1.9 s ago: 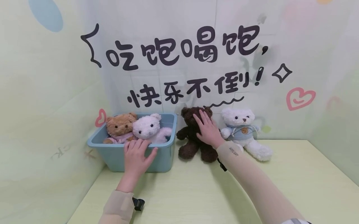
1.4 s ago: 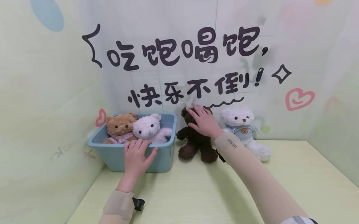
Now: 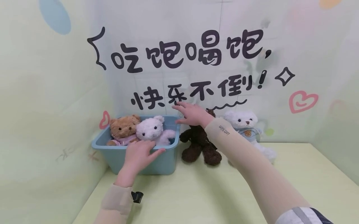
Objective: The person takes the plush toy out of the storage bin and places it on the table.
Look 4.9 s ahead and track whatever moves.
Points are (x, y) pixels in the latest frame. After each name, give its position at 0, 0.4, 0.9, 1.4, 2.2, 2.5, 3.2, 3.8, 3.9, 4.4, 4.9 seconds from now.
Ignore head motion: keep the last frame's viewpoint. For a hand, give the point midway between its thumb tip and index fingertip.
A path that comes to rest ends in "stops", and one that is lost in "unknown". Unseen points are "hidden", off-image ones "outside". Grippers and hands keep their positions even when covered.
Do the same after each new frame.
blue plastic storage bin: (139, 147) (137, 151) (134, 158) (134, 159) stops
pale pink teddy bear: (155, 136) (155, 136) (155, 136) (155, 136) (155, 136) (155, 136) (155, 136) (145, 144) stops
left hand: (152, 152) (150, 157) (148, 165) stops
right hand: (169, 114) (168, 113) (168, 114) (153, 109) (130, 108) (128, 113) (125, 121) (125, 135) (127, 137) (133, 139) (137, 137)

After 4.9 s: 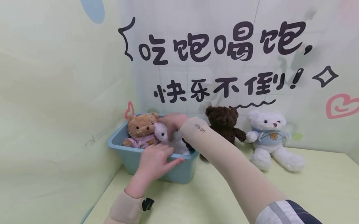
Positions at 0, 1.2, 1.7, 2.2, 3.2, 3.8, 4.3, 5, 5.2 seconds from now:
pale pink teddy bear: (169, 138) (178, 114) (177, 113) (181, 110) (213, 90) (244, 103) (267, 117) (290, 142) (294, 150)
right hand: (159, 130) (166, 93) (170, 94) (179, 87) (214, 63) (241, 75) (260, 89) (284, 114) (286, 122)

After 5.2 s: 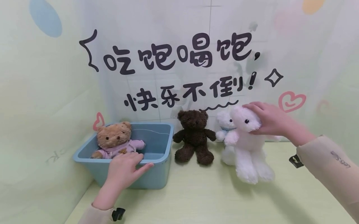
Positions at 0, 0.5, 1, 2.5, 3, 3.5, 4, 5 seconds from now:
pale pink teddy bear: (250, 144) (257, 160) (256, 171) (259, 172) (256, 170) stops
right hand: (241, 120) (246, 136) (245, 152) (241, 139) (239, 135) (239, 132) (234, 124) (183, 133)

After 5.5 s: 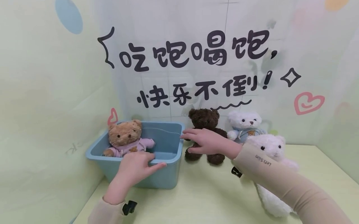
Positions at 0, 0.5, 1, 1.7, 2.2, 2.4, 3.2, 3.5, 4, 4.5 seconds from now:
blue plastic storage bin: (137, 157) (135, 161) (133, 167) stops
tan teddy bear in pink hoodie: (128, 146) (128, 146) (128, 146) (128, 146) (128, 146) (128, 146) (128, 146) (128, 146) (117, 157) (117, 158)
left hand: (151, 166) (150, 172) (148, 177) (146, 180) stops
right hand: (179, 144) (178, 148) (177, 151) (162, 141) (131, 131) (119, 131) (109, 135) (109, 140) (110, 146) (108, 148)

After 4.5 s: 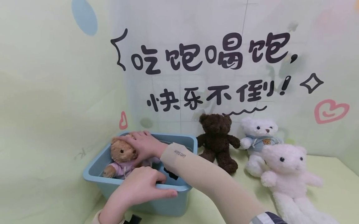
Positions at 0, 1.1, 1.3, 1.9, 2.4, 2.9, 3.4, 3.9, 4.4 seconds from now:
tan teddy bear in pink hoodie: (128, 165) (128, 164) (128, 164) (135, 157) (138, 136) (155, 112) (185, 101) (212, 107) (228, 119)
right hand: (118, 152) (117, 150) (118, 151) (124, 140) (125, 114) (143, 85) (175, 74) (205, 79) (224, 93)

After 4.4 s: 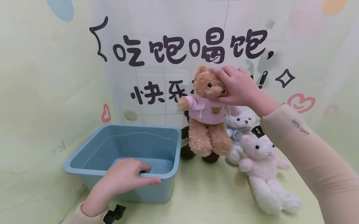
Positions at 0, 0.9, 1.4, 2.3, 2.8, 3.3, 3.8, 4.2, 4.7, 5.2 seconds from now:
tan teddy bear in pink hoodie: (209, 111) (215, 139) (213, 153) (211, 166) (212, 166) (211, 167) (207, 167) (209, 170) stops
right hand: (206, 86) (207, 117) (203, 130) (201, 143) (203, 136) (202, 143) (198, 146) (203, 155) (199, 139) (209, 130)

